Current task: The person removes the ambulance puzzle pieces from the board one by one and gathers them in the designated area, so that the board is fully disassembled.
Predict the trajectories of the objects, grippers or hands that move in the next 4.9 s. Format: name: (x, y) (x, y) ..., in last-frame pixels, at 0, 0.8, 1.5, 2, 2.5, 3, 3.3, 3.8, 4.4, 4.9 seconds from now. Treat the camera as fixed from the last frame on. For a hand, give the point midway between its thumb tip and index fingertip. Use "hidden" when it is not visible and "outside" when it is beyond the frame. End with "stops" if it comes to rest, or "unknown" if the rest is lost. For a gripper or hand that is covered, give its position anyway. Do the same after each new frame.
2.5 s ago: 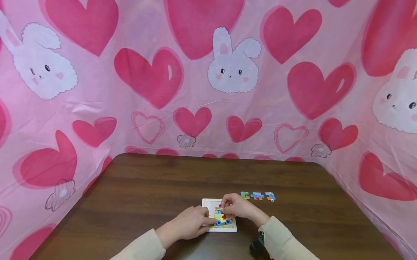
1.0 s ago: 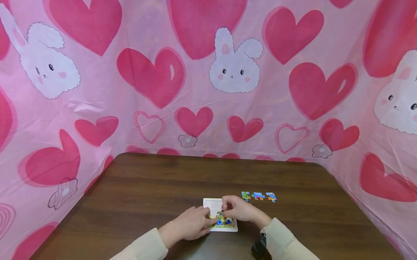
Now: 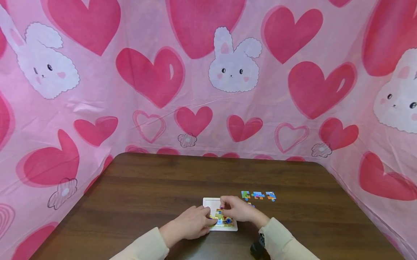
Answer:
yellow puzzle piece with red siren and window: (220, 213) (219, 213) (222, 212) (230, 199) (247, 197) (261, 205) stops
right hand: (222, 215) (223, 213) (224, 212) (233, 198) (252, 194) (264, 203) (265, 205) (264, 205) (264, 204) (252, 199)

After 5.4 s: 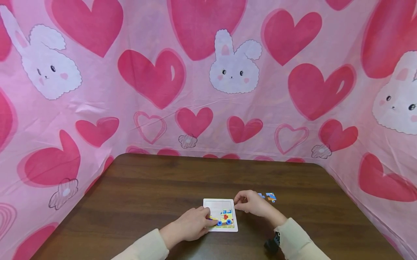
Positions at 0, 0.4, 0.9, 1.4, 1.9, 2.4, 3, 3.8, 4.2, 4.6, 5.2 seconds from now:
puzzle piece with red cross and blue windows: (227, 214) (227, 214) (227, 214) (227, 213) (228, 214) (228, 213) (243, 202) (269, 198) (274, 205) stops
right hand: (235, 208) (231, 216) (230, 218) (229, 217) (231, 218) (234, 214) (249, 202) (275, 199) (280, 205) (280, 207) (273, 200)

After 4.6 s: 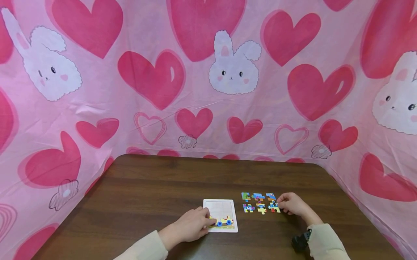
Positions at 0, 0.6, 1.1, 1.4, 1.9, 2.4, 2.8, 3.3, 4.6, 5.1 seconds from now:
corner puzzle piece with blue bumper: hidden (211, 223) (211, 223) (211, 223) (211, 223) (211, 223) (211, 223) (212, 222) (235, 211) (248, 212)
left hand: (213, 230) (211, 225) (206, 222) stops
right hand: (280, 207) (273, 200) (246, 203) (229, 209) (216, 221) (213, 225) (214, 225) (214, 222) (238, 211) (251, 214)

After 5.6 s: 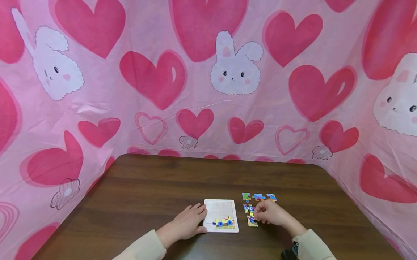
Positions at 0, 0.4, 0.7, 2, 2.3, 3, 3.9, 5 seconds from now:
yellow puzzle piece with blue front wheel: (220, 224) (220, 224) (220, 224) (220, 224) (220, 224) (220, 225) (220, 224) (228, 218)
right hand: (256, 221) (256, 221) (255, 220) (228, 219) (225, 225) (224, 226) (224, 224) (232, 216)

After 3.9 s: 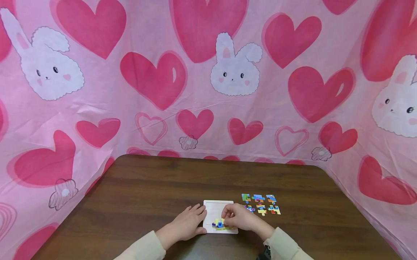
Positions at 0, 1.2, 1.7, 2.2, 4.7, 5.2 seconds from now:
yellow puzzle piece with blue front wheel: (220, 225) (228, 219) (249, 212) (263, 217) (266, 224) hidden
right hand: (223, 224) (231, 217) (252, 211) (267, 216) (243, 214) (233, 223)

